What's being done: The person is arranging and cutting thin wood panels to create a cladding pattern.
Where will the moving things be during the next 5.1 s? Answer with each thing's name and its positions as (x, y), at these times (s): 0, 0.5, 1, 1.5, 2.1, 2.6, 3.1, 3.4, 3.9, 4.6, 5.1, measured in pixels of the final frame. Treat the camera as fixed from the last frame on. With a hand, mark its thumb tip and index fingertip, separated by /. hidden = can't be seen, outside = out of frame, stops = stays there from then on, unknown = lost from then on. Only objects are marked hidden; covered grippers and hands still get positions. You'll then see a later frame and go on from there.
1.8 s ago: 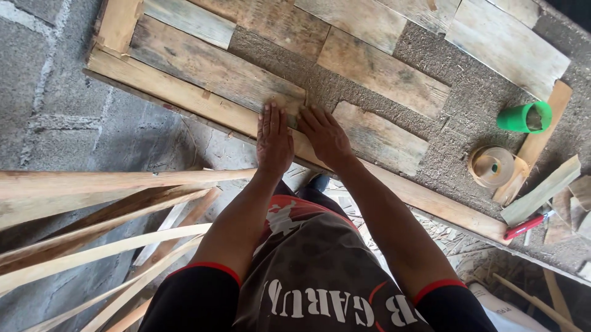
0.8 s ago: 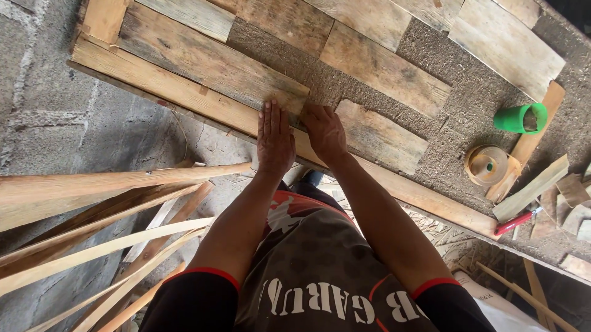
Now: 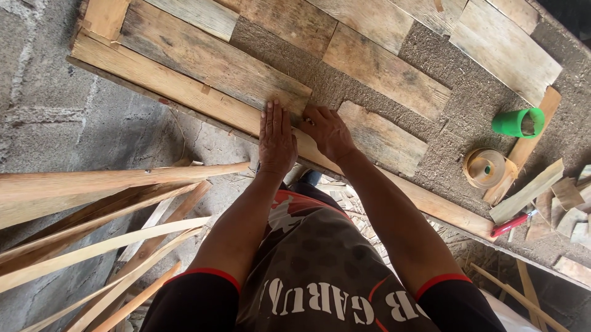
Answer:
small bunch of wood chips: hidden (310, 120) (307, 120) (316, 121) (312, 117) (302, 110) (304, 110) (305, 109) (303, 111) stops
left hand: (293, 131)/(282, 106) (294, 130)/(283, 106) (294, 130)/(283, 106) (289, 124)/(283, 103) (277, 87)/(284, 63) (287, 95)/(289, 61) (286, 93)/(288, 57) stops
right hand: (314, 130)/(302, 127) (306, 123)/(309, 114) (306, 121)/(307, 117) (315, 124)/(318, 112) (306, 117)/(309, 114) (294, 118)/(306, 94) (295, 114)/(304, 104) (295, 109)/(305, 105) (298, 106)/(304, 108) (308, 107)/(305, 111) (299, 105)/(303, 109)

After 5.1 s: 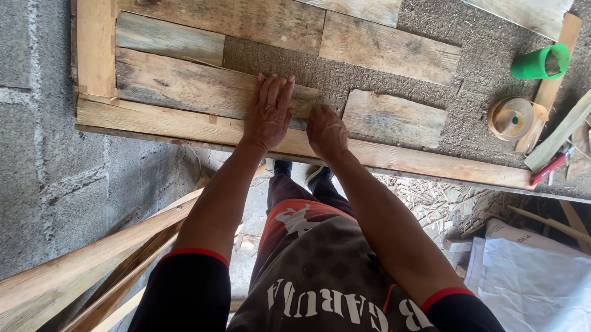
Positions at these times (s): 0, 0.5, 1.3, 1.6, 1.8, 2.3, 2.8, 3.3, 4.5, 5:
small bunch of wood chips: (316, 126) (317, 126) (321, 117) (324, 116) (325, 114) (321, 118) (317, 123) hidden hidden hidden
right hand: (310, 118)/(314, 120) (307, 130)/(317, 123) (317, 127)/(317, 128) (309, 130)/(313, 131) (309, 129)/(316, 128) (306, 129)/(309, 127) (314, 129)/(314, 120) (307, 129)/(307, 126) (328, 119)/(321, 103) (306, 122)/(331, 84)

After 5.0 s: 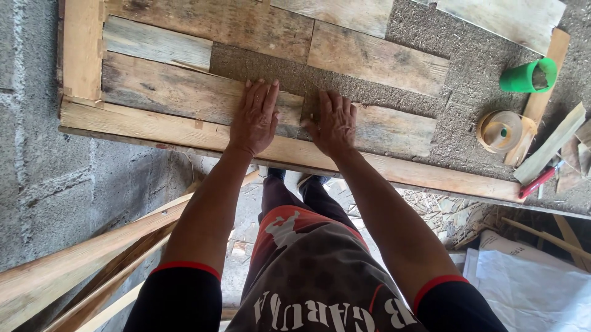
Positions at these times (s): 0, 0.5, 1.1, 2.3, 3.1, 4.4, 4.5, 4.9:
small bunch of wood chips: hidden hidden hidden hidden (330, 107) (377, 183) hidden hidden
right hand: (297, 126)/(322, 89) (304, 108)/(322, 77) (336, 107)/(351, 81) (314, 109)/(316, 83) (347, 118)/(334, 93) (376, 191)/(377, 189) (390, 200)/(392, 196) (343, 126)/(331, 114)

